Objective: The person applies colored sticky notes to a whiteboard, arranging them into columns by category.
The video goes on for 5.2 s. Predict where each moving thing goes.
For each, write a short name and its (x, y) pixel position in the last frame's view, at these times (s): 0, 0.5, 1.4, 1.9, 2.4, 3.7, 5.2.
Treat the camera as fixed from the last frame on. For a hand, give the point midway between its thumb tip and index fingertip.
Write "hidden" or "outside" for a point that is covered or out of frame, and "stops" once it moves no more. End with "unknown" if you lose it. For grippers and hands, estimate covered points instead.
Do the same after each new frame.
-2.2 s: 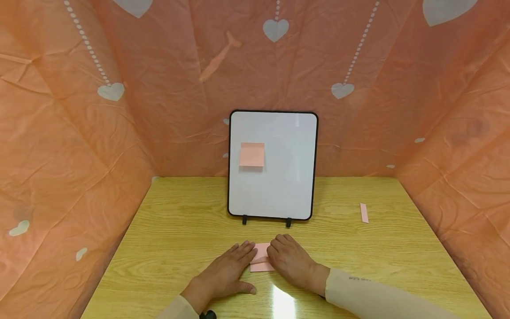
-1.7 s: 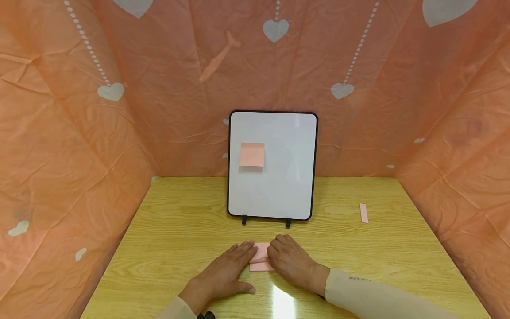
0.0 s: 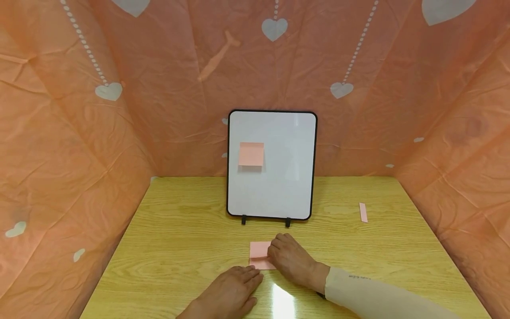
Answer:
pink square sticky note: (261, 250) (260, 247) (262, 242) (262, 239) (262, 237) (252, 181) (249, 182)
right hand: (266, 259) (266, 255) (268, 237) (267, 233) (267, 230) (257, 186) (254, 187)

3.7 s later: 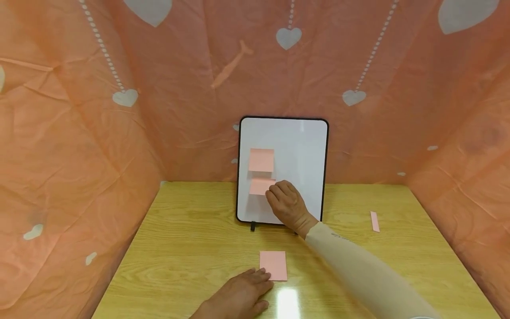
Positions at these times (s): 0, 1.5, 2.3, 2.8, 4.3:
left hand: (269, 296) (240, 218) (252, 197) (251, 196) (257, 195)

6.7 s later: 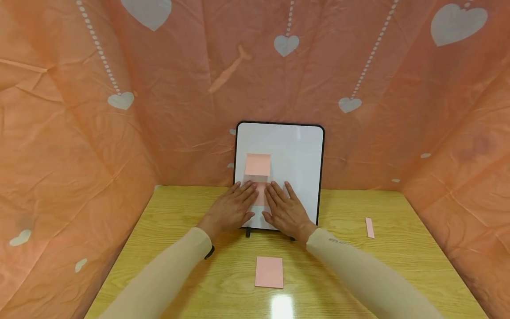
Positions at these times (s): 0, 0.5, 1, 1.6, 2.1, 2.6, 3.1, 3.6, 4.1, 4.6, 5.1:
left hand: (252, 203) (244, 203) (242, 203) (254, 200) (241, 200) (243, 199) (246, 206) (243, 212) (244, 217) (258, 240) (275, 274)
right hand: (262, 201) (262, 202) (258, 198) (260, 200) (256, 198) (261, 199) (262, 208) (263, 216) (269, 219) (295, 219) (326, 219)

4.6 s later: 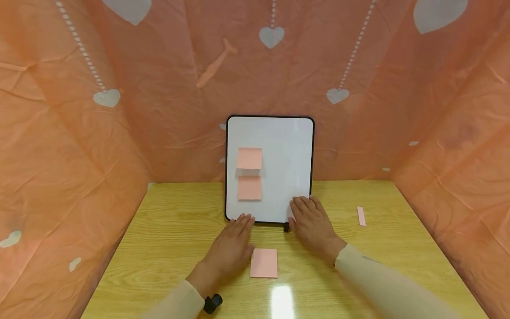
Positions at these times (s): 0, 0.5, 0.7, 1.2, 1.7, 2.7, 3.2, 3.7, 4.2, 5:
pink square sticky note pad: (264, 263) (264, 263) (264, 263) (265, 263) (261, 259) (251, 259) (237, 260) (226, 259) (223, 258) (227, 258)
narrow pink sticky tab pad: (361, 216) (361, 216) (361, 216) (361, 214) (361, 212) (361, 216) (349, 224) (319, 234) (290, 244) (275, 253)
left hand: (251, 232) (268, 265) (273, 278) (273, 279) (270, 276) (259, 275) (245, 274) (234, 273) stops
right hand: (288, 210) (317, 210) (330, 211) (348, 216) (352, 221) (352, 229) (341, 240) (315, 252) (285, 264) (271, 273)

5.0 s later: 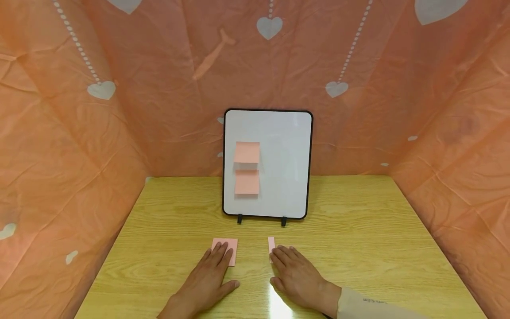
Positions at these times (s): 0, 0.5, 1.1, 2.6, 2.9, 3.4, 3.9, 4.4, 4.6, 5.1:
left hand: (232, 266) (256, 261) (264, 258) unknown

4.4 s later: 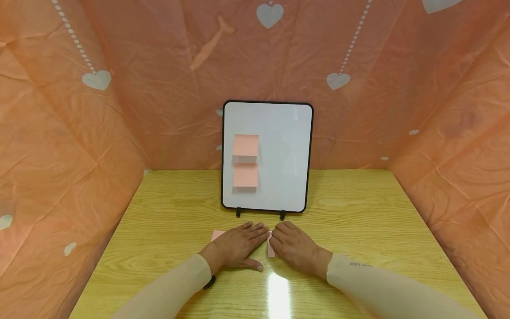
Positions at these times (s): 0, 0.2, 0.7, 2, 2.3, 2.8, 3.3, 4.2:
narrow pink sticky tab: (270, 238) (270, 238) (270, 237) (268, 235) (268, 234) (268, 235) (270, 229) (272, 208)
right hand: (271, 246) (271, 245) (271, 243) (267, 238) (267, 239) (268, 241) (271, 230) (272, 213)

